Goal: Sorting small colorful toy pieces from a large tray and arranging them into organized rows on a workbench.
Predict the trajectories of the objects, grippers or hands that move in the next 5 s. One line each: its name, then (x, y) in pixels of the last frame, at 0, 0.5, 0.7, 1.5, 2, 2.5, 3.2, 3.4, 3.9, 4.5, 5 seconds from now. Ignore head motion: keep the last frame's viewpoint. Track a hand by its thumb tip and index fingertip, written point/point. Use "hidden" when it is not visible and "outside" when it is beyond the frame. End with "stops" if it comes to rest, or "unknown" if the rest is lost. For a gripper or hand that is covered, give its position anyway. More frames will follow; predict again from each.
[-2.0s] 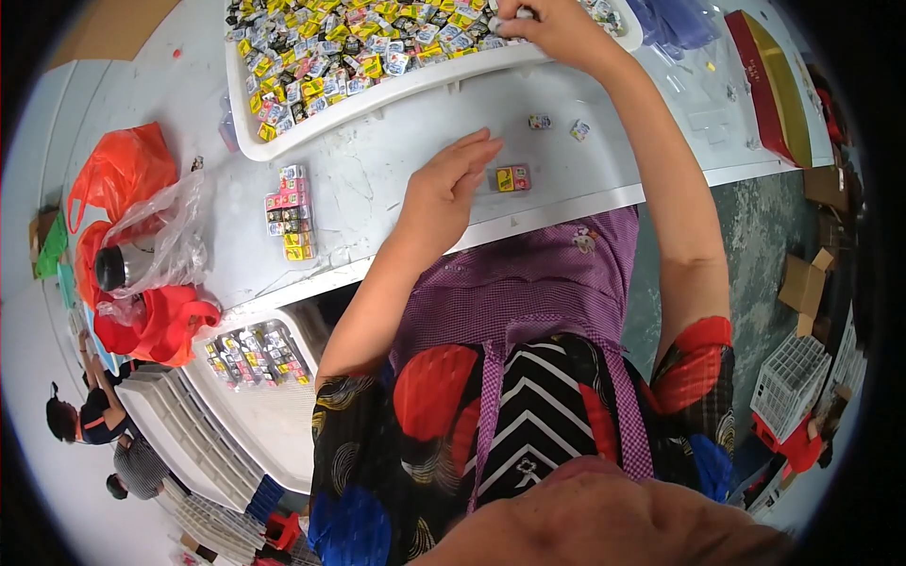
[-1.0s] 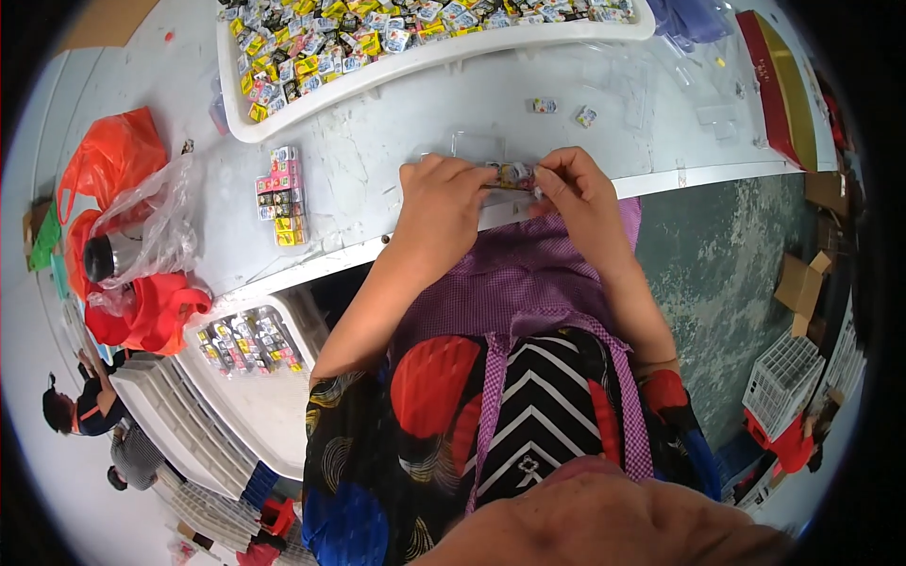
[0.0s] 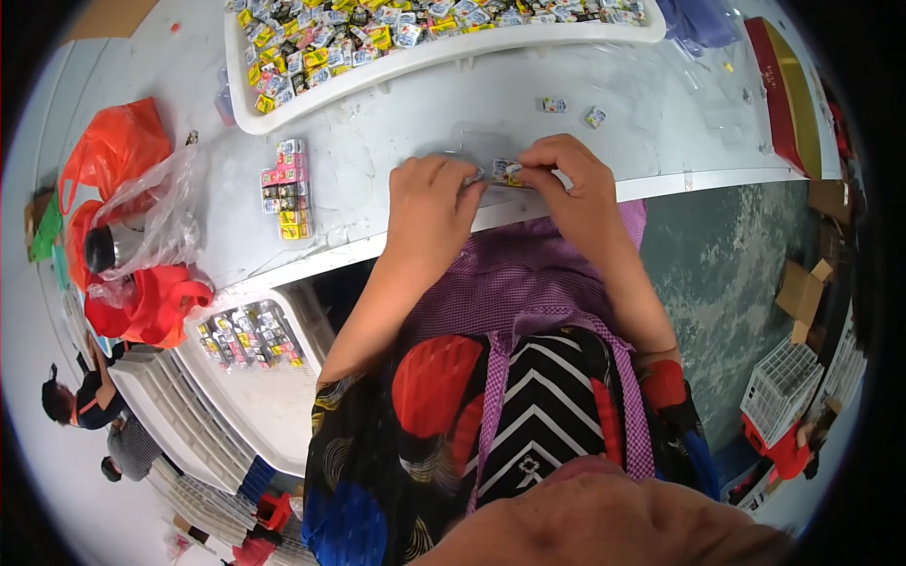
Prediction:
clear plastic blister pack: (487, 170) (472, 172) (454, 173) (479, 168) (494, 165) stops
small white toy piece: (552, 105) (552, 105) (552, 105) (562, 105) (455, 150) (424, 158) (361, 52) hidden hidden hidden hidden
small white toy piece: (596, 117) (596, 117) (596, 117) (585, 118) (536, 154) (529, 148) (541, 119) (576, 99) (549, 126) stops
small white toy piece: (504, 163) (479, 157) (478, 158) (472, 167) stops
left hand: (473, 189)/(470, 172) (461, 198)/(470, 182) (425, 189)/(430, 171) (540, 142)/(565, 114) (455, 166)/(462, 144) (429, 174)/(429, 148) (365, 70)/(355, 44) (358, 25)/(350, 1) outside outside outside
right hand: (528, 171)/(526, 155) (491, 158)/(486, 144) (471, 165)/(465, 153) (590, 136)/(588, 118) (541, 171)/(537, 152) (536, 162)/(528, 138) (547, 130)/(539, 104) (584, 104)/(581, 83) outside outside outside

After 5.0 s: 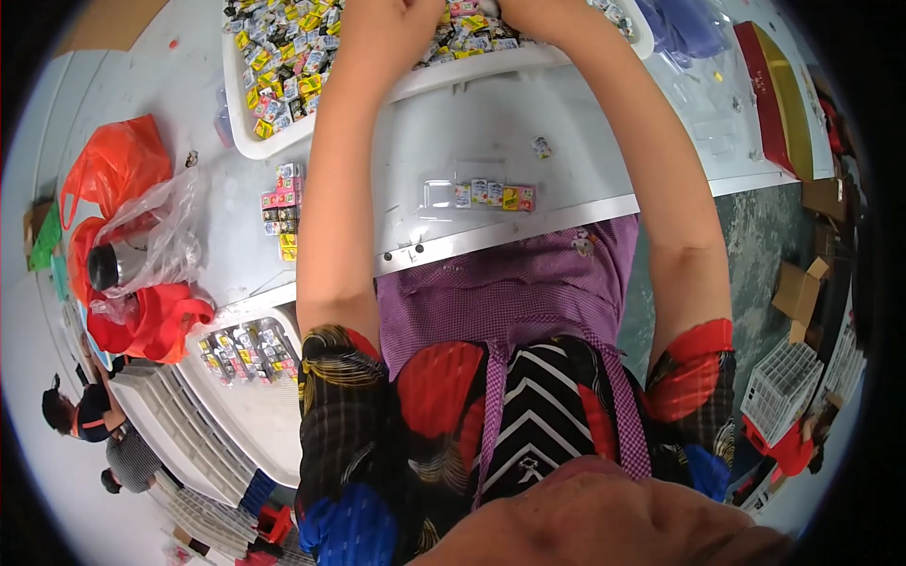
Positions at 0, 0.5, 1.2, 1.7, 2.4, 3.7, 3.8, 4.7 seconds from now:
small yellow toy piece: hidden (560, 29) (538, 148) (474, 150) hidden (469, 164) (468, 163) (484, 158)
left hand: (441, 3)/outside (499, 186)/(501, 160) (471, 202)/(481, 179) (464, 156)/(464, 134) (451, 208)/(471, 190) (462, 172)/(461, 163) (461, 171)/(458, 162) (471, 173)/(473, 165)
right hand: outside (559, 43)/(552, 30) (545, 145)/(536, 126) (506, 155)/(491, 134) (487, 155)/(461, 136) (503, 177)/(492, 159) (499, 184)/(484, 164) (514, 164)/(497, 146)

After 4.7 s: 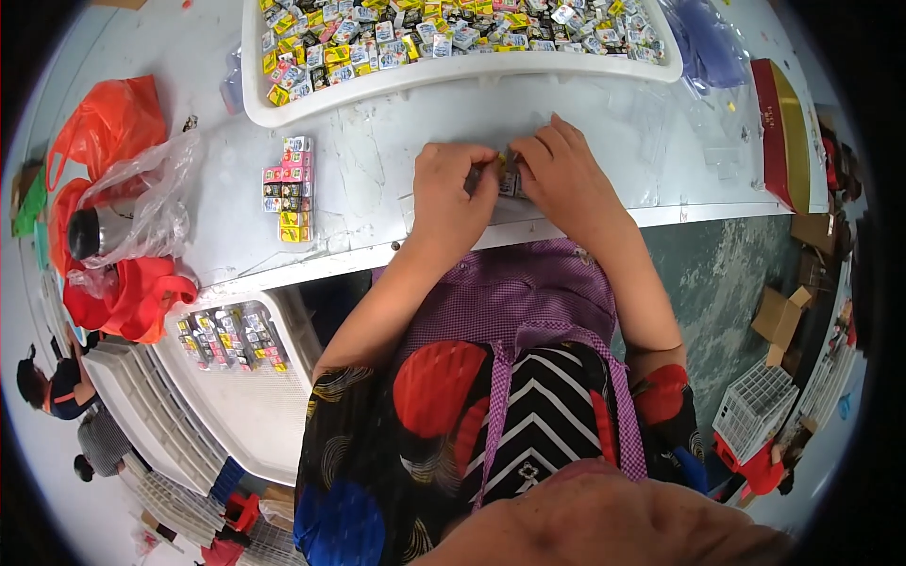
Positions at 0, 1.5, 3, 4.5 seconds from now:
clear plastic blister pack: (504, 178) (533, 172) (542, 178) (542, 178)
small yellow toy piece: (501, 156) (526, 149) (527, 156) (527, 156)
left hand: (486, 169)/(490, 161) (515, 156)/(515, 149) (498, 224)/(505, 174) (470, 42)/(451, 31)
right hand: (529, 165)/(515, 144) (545, 186)/(543, 156) (571, 213)/(581, 158) outside

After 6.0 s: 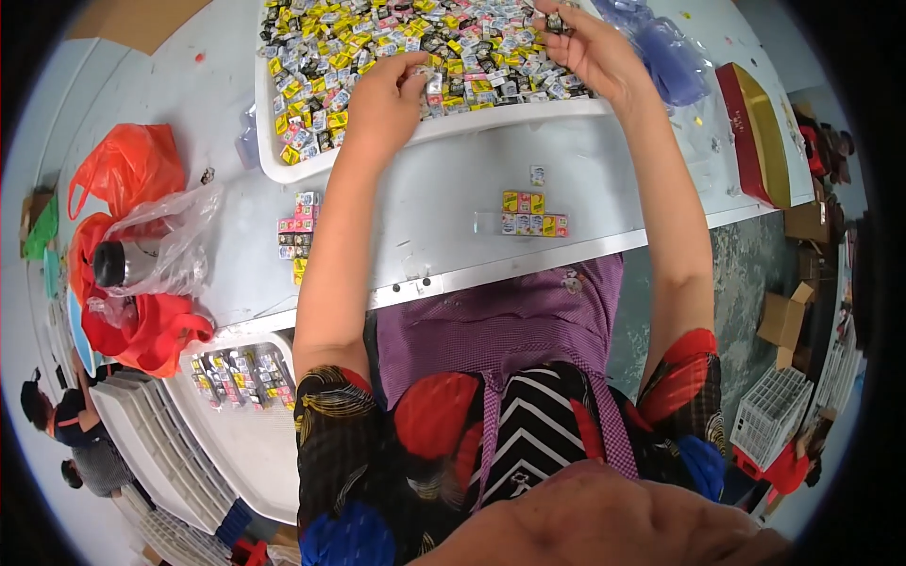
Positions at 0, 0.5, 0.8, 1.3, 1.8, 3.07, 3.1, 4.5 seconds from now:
small black toy piece: (555, 23) (593, 122) (549, 200) (546, 197) (564, 198) (496, 228) (496, 228) hidden
small black toy piece: (423, 72) (412, 64) (432, 76) (487, 205) (489, 217) hidden hidden hidden
left hand: (422, 79)/(425, 60) (411, 69)/(416, 53) (430, 84)/(434, 64) (486, 213)/(494, 190) (479, 223)/(487, 212) (459, 226)/(461, 208) (460, 227)/(462, 209) (489, 272)/(496, 225)
right hand: (563, 10)/(541, 6) (601, 109)/(580, 87) (528, 194)/(515, 176) (534, 198)/(527, 171) (555, 209)/(563, 174) (502, 218)/(480, 199) (503, 219)/(479, 200) (509, 266)/(505, 213)

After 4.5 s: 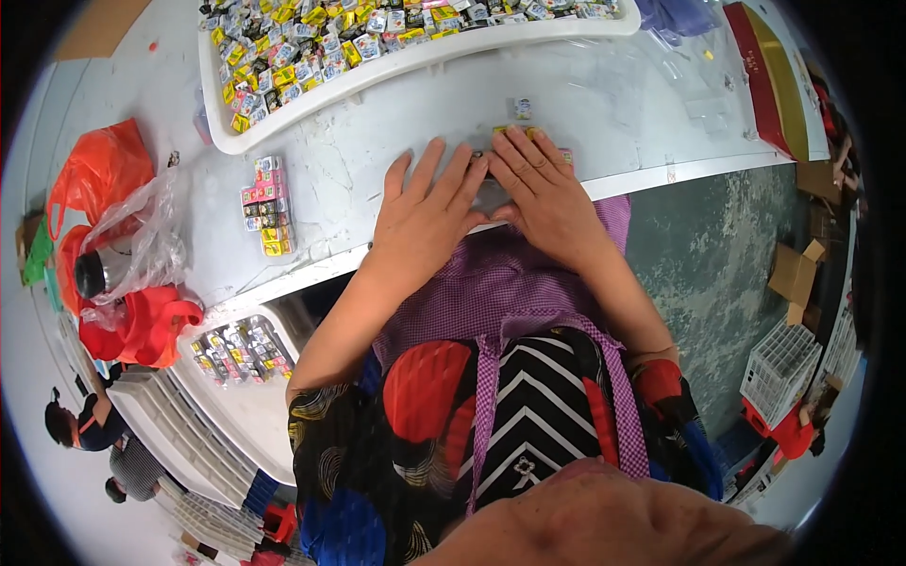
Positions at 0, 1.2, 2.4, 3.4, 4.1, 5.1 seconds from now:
clear plastic blister pack: (512, 153) (475, 150) (266, 200) stops
small white toy piece: (521, 108) (521, 108) (521, 108) (521, 108) (492, 112) hidden
small yellow toy piece: (500, 133) (452, 139) hidden hidden hidden hidden
clear plastic blister pack: hidden (580, 104) (632, 124) (475, 186) (513, 155) (489, 160)
left hand: (477, 220)/(478, 168) (415, 162)/(408, 166) (240, 248)/(239, 252) (446, 153)/(432, 113) (473, 122)/(496, 106) (473, 193)/(472, 172)
right hand: (498, 211)/(488, 153) (567, 181)/(578, 128) (631, 142)/(643, 118) (502, 205)/(496, 181) (550, 140)/(538, 121) (505, 136)/(503, 123)

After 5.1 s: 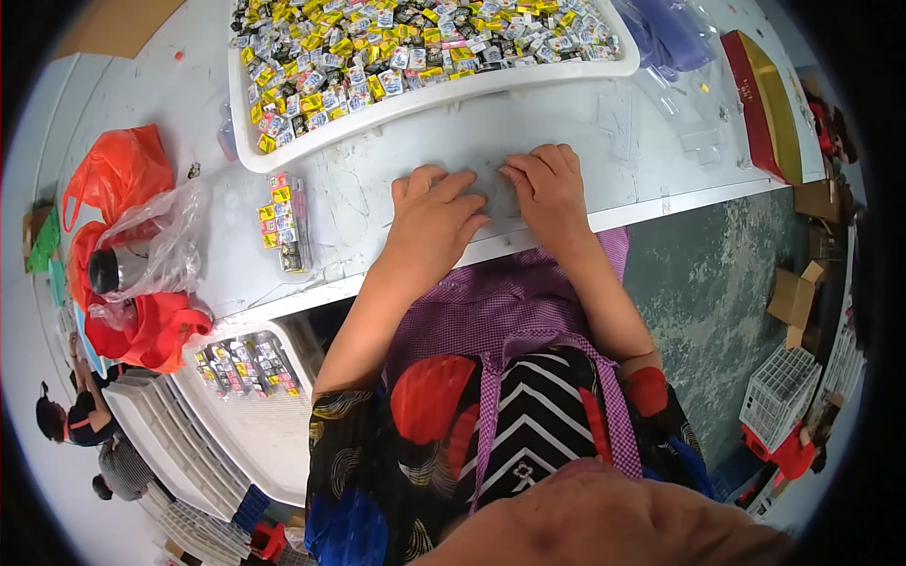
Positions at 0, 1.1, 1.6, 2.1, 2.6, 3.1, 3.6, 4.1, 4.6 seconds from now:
small white toy piece: hidden hidden (402, 12) (461, 109) (499, 144) (529, 173) (528, 166) hidden hidden
small yellow toy piece: hidden hidden hidden (416, 156) (441, 166) (462, 176) (481, 184) (496, 186) (508, 182)
left hand: (479, 224)/(478, 205) (442, 60)/(426, 22) (401, 16)/(393, 7) (446, 117)/(443, 109) (486, 182)/(494, 178) (497, 181)/(512, 168) (472, 178)/(475, 168) (489, 192)/(492, 180) (490, 185)/(492, 176)
right hand: (509, 171)/(508, 159) (455, 30)/outside outside outside outside outside (531, 6)/(535, 8) (549, 178)/(515, 167) (544, 184)/(526, 170)

